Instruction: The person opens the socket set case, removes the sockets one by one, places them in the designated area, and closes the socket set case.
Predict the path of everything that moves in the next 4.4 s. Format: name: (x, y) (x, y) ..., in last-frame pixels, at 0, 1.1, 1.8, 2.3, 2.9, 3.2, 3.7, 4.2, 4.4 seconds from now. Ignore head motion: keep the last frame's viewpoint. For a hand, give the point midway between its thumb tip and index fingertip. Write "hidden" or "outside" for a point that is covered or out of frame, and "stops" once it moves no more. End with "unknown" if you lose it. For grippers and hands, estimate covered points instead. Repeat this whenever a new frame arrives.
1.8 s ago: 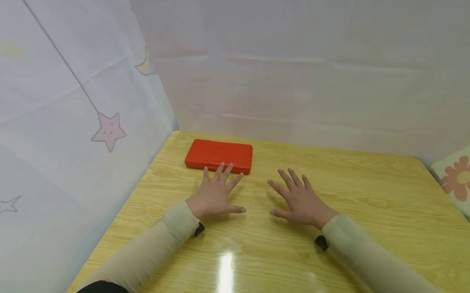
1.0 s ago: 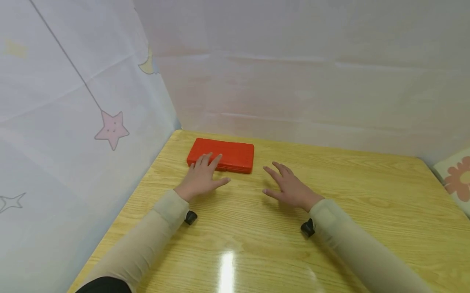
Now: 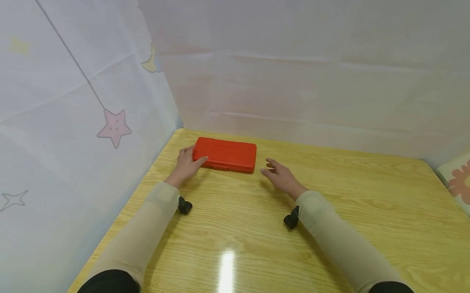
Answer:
red plastic socket set case: (224, 154) (233, 157) (246, 163) (253, 167) (264, 170) (268, 172) (272, 174) stops
left hand: (194, 150) (197, 157) (209, 163) (216, 166) (227, 170) (231, 171) (235, 175) (242, 165) (254, 164)
right hand: (258, 164) (259, 165) (272, 172) (280, 176) (292, 181) (296, 183) (302, 185) (310, 189) (299, 199)

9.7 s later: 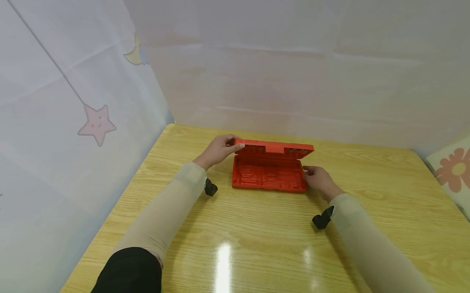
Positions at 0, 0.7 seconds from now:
left hand: (238, 145) (227, 139)
right hand: (298, 171) (297, 181)

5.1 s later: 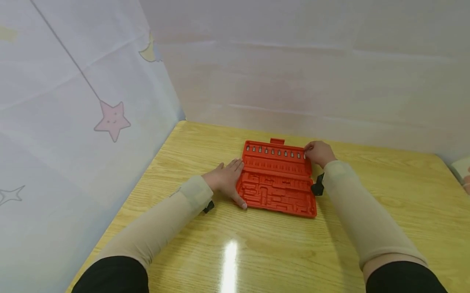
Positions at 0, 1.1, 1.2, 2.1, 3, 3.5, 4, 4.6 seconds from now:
small silver bit socket: (305, 155) (317, 162) stops
right hand: (299, 151) (311, 159) (311, 161) (311, 165) (308, 154) (294, 151) stops

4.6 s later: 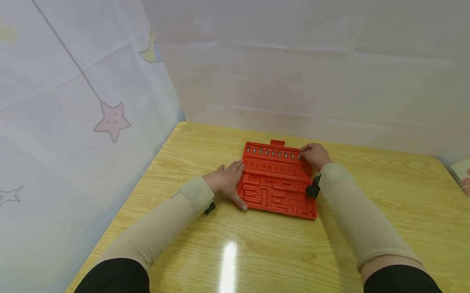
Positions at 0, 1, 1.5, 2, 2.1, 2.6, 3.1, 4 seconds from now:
small silver bit socket: (299, 156) (313, 156) (320, 162) (321, 166) (320, 166) (320, 166) (320, 166) hidden
right hand: (294, 153) (308, 150) (316, 156) (316, 163) (317, 164) (320, 164) (319, 165) (294, 150)

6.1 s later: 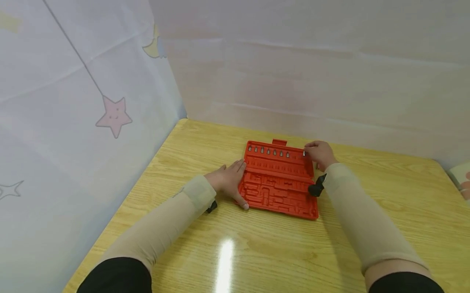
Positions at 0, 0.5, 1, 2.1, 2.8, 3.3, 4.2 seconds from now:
small silver bit socket: (304, 153) (315, 154) (327, 160) (326, 166) (326, 167) (326, 167) hidden
right hand: (299, 147) (309, 148) (321, 154) (319, 162) (319, 163) unknown

